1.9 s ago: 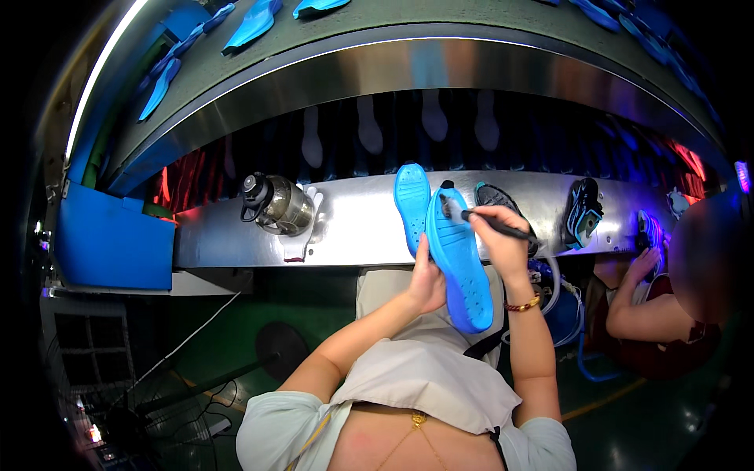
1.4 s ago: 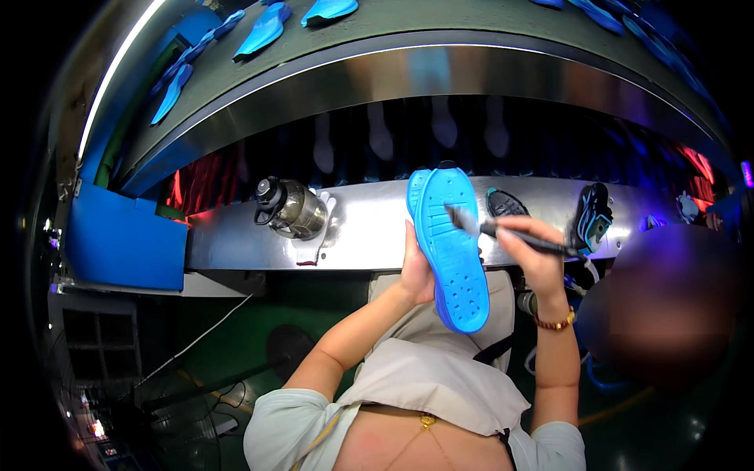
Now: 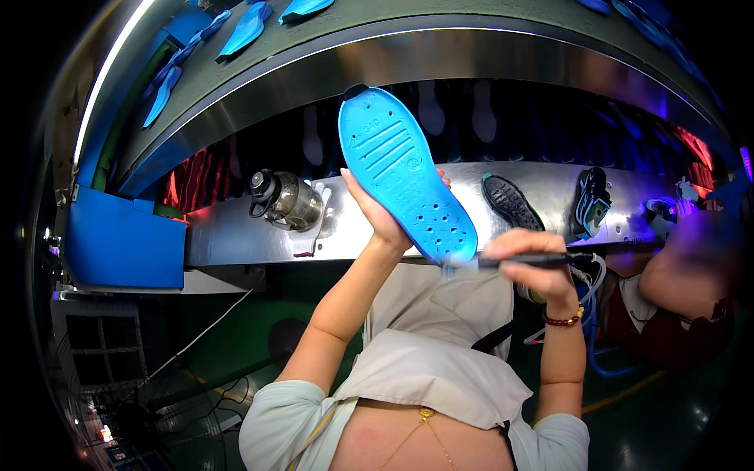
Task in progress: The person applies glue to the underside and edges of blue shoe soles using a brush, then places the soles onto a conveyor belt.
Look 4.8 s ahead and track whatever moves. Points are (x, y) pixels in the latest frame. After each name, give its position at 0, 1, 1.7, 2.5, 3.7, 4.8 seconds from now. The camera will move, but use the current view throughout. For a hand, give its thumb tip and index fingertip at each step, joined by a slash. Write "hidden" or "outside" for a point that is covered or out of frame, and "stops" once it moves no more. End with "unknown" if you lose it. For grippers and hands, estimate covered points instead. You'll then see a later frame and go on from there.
black-handled glue brush: (512, 260) (499, 247) (494, 239) (499, 265) (533, 269) (511, 235)
blue shoe sole: (404, 177) (416, 184) (422, 163) (491, 192) (457, 215) (437, 217)
left hand: (338, 174)/(421, 151) (357, 177)/(429, 166) (370, 184)/(429, 167) (443, 191)/(470, 196) (408, 182)/(432, 201) (392, 181)/(456, 185)
right hand: (500, 273)/(495, 259) (485, 261)/(480, 245) (487, 247)/(482, 235) (487, 275)/(478, 259) (522, 273)/(515, 260) (485, 236)/(478, 223)

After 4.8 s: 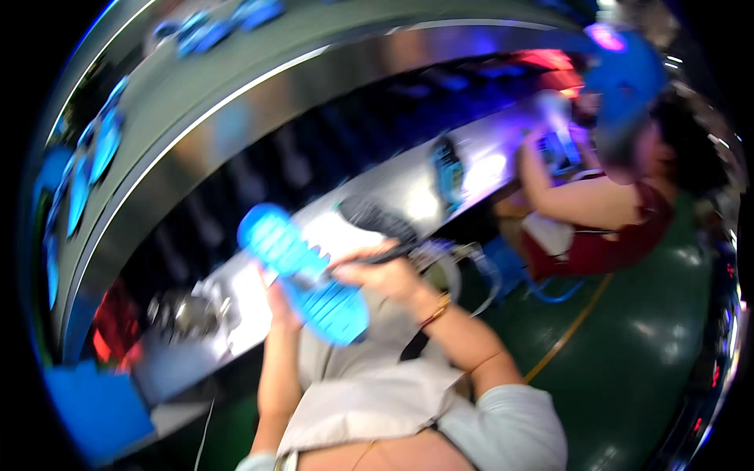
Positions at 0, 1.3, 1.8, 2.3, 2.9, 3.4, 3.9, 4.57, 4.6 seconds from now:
black-handled glue brush: (368, 260) (376, 311) (365, 276) (353, 280) (383, 293) (392, 263) (357, 283) (338, 129) (342, 123)
blue shoe sole: (302, 274) (265, 265) (261, 230) (279, 211) (341, 284) (327, 277) (311, 255) (132, 109) (132, 109)
left hand: (249, 263)/(304, 237) (208, 267)/(261, 223) (219, 251)/(268, 210) (245, 247)/(280, 218) (319, 261)/(342, 269) (293, 267)/(320, 270) (280, 263)/(311, 258) (124, 137)/(157, 113) (132, 124)/(161, 107)
right hand: (342, 274)/(333, 265) (364, 318)/(349, 305) (366, 282)/(355, 274) (351, 296)/(337, 287) (381, 308)/(364, 303) (385, 286)/(369, 273) (345, 285)/(340, 277) (329, 123)/(334, 66) (330, 122)/(334, 66)

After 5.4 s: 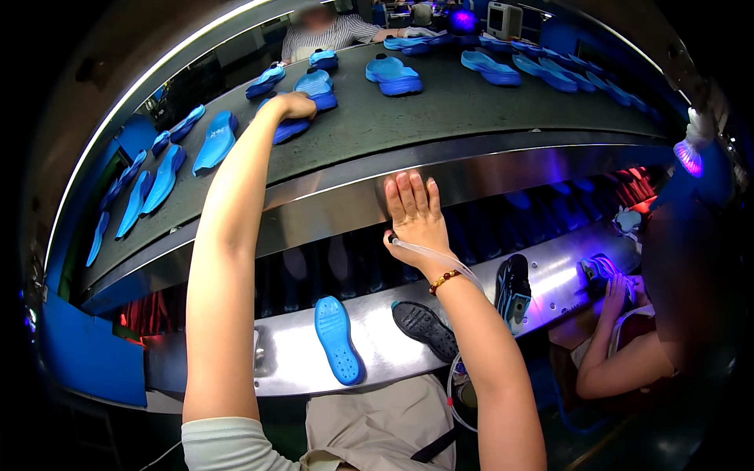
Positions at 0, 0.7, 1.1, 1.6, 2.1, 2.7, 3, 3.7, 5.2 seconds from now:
black-handled glue brush: (392, 239) (395, 236) (394, 245) (438, 345) (417, 343) (401, 405) (391, 367) (409, 387) (403, 385)
blue shoe sole: (289, 122) (372, 97) (264, 223) (356, 367) (372, 382) (346, 358) (366, 371) (315, 343) (304, 333)
left hand: (308, 111)/(303, 93) (377, 113)/(364, 108) (227, 271)/(237, 248) (327, 346)/(375, 348) (337, 353)/(395, 358) (310, 338)/(362, 335) (326, 340)/(383, 339) (275, 340)/(337, 319) (258, 322)/(326, 303)
right hand: (389, 226)/(388, 181) (391, 227)/(392, 180) (396, 243)/(400, 187) (449, 343)/(441, 333) (412, 342)/(407, 332) (383, 404)/(379, 393) (375, 369)/(370, 359) (389, 398)/(381, 388) (400, 403)/(393, 390)

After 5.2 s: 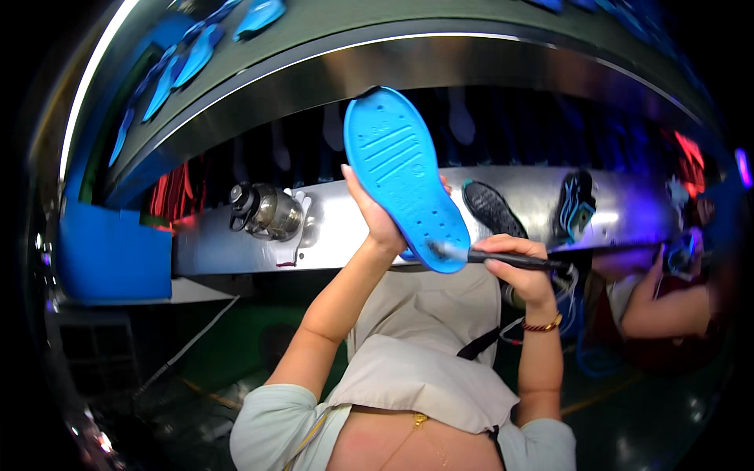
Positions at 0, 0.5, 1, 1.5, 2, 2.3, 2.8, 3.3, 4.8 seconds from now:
black-handled glue brush: (495, 257) (489, 256) (504, 281) (525, 276) (517, 285) (490, 243) (466, 253) (489, 261) (516, 279)
blue shoe sole: (404, 179) (463, 155) (472, 240) (454, 232) (433, 222) (425, 226) (411, 209) (393, 184) (442, 247)
left hand: (340, 166)/(425, 153) (400, 189)/(457, 175) (443, 221)/(461, 235) (414, 209)/(436, 222) (368, 182)/(410, 197) (377, 185)/(444, 184) (355, 176)/(422, 163) (335, 155)/(408, 141) (427, 210)/(436, 231)
right hand: (487, 277)/(483, 261) (487, 262)/(481, 246) (492, 300)/(483, 288) (504, 286)/(495, 272) (501, 294)/(498, 274) (478, 246)/(476, 232) (456, 262)/(453, 245) (483, 269)/(481, 256) (501, 288)/(488, 277)

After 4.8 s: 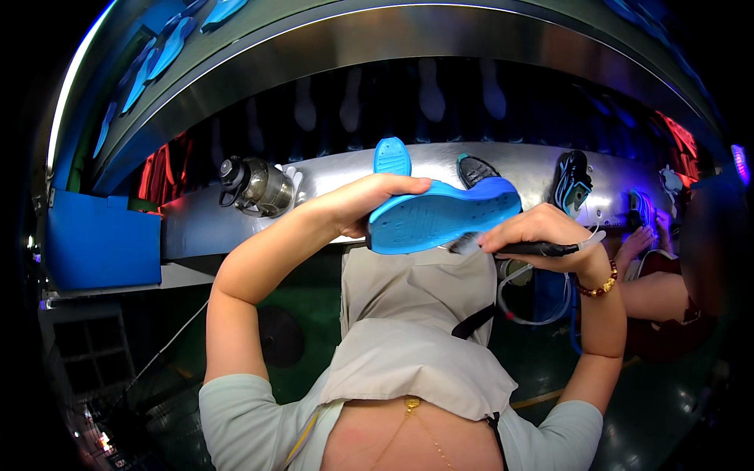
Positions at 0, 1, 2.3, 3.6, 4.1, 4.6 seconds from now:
black-handled glue brush: (521, 247) (532, 211) (476, 210) (477, 235) (472, 239) (530, 214)
blue shoe sole: (444, 217) (429, 186) (431, 170) (410, 161) (417, 160) (299, 21)
left hand: (430, 177)/(437, 201) (384, 171)/(419, 178) (399, 181)/(426, 173) (385, 175)/(417, 169) (390, 175)/(428, 164) (243, 44)/(301, 10)
right hand: (506, 257)/(493, 246) (526, 212)/(517, 201) (466, 205)/(459, 186) (474, 225)/(489, 176) (469, 227)/(487, 174) (525, 202)/(552, 164)

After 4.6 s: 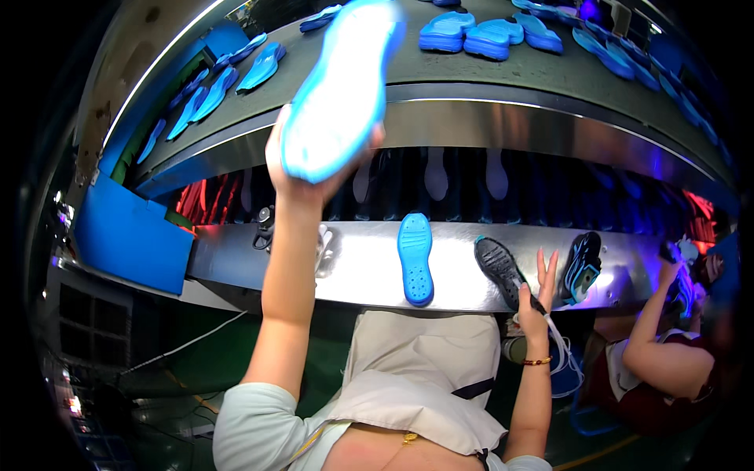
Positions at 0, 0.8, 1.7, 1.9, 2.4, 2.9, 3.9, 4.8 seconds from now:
black-handled glue brush: (530, 299) (517, 287) hidden hidden hidden (475, 322) (481, 317) (510, 273)
blue shoe sole: (342, 92) (302, 57) (302, 57) (302, 57) (302, 57) (302, 57) (302, 57) hidden
blue shoe sole: (445, 32) (477, 34) (445, 288) (444, 289) (447, 279) (441, 274) (432, 237) hidden
left hand: (288, 117)/(339, 92) (473, 49)/(456, 48) (425, 295)/(449, 283) (425, 298)/(453, 288) (431, 280)/(459, 271) (445, 279)/(459, 276) (436, 239)/(446, 233) (400, 225)/(384, 197)
right hand: (527, 287)/(556, 252) (516, 284)/(536, 246) (460, 295)/(443, 268) (473, 282)/(454, 257) (477, 273)/(470, 247) (480, 300)/(463, 278) (488, 304)/(463, 288) (525, 274)/(519, 274)

